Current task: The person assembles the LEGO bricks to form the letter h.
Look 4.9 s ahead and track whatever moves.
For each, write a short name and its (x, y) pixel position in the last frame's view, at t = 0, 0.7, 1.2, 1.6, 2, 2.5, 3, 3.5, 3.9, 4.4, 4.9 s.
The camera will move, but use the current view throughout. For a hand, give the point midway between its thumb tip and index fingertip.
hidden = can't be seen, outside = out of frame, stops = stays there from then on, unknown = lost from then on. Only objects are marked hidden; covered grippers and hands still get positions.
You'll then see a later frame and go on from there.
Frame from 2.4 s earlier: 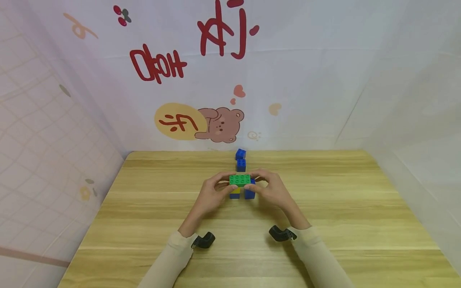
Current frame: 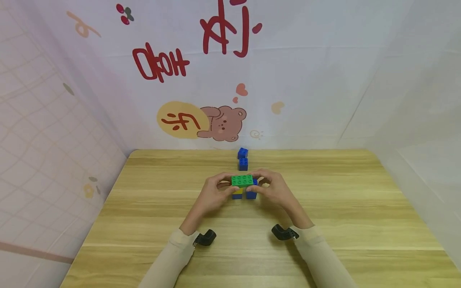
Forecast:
left hand: (238, 184) (238, 184) (239, 185) (239, 185) (240, 185) (231, 172) (237, 163) (242, 161) (244, 163) (242, 166) (238, 167)

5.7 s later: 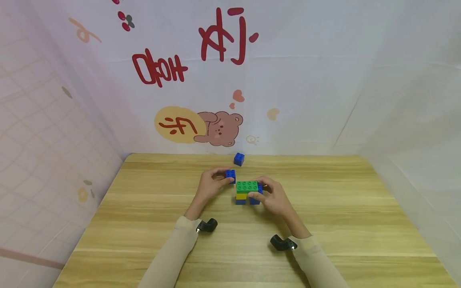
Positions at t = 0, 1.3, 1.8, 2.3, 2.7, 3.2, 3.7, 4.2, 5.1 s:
blue square LEGO brick: (230, 176) (230, 174) (236, 175) (242, 178) stops
left hand: (232, 176) (231, 173) (238, 174) (243, 177) stops

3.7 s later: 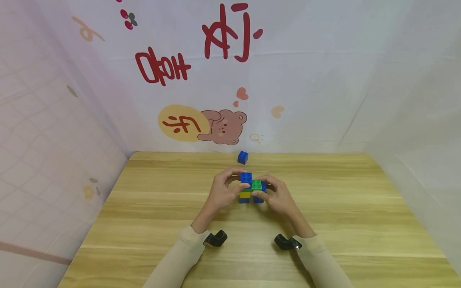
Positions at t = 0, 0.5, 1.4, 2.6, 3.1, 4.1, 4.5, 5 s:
blue square LEGO brick: (243, 158) (243, 158) (243, 158) (243, 157) (243, 157) (242, 159) (240, 163) (239, 166)
left hand: (248, 180) (248, 181) (248, 180) (242, 158) (244, 155) (243, 158) (241, 162) (241, 165)

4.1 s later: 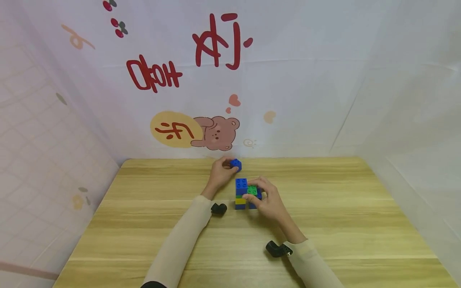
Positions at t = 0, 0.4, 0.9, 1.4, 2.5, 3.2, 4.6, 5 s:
blue square LEGO brick: (236, 165) (233, 168) (232, 172) (227, 178) (224, 175) (235, 173) (241, 179) (241, 178)
left hand: (236, 164) (235, 168) (234, 171) (229, 177) (227, 174) (238, 173) (245, 179) (244, 179)

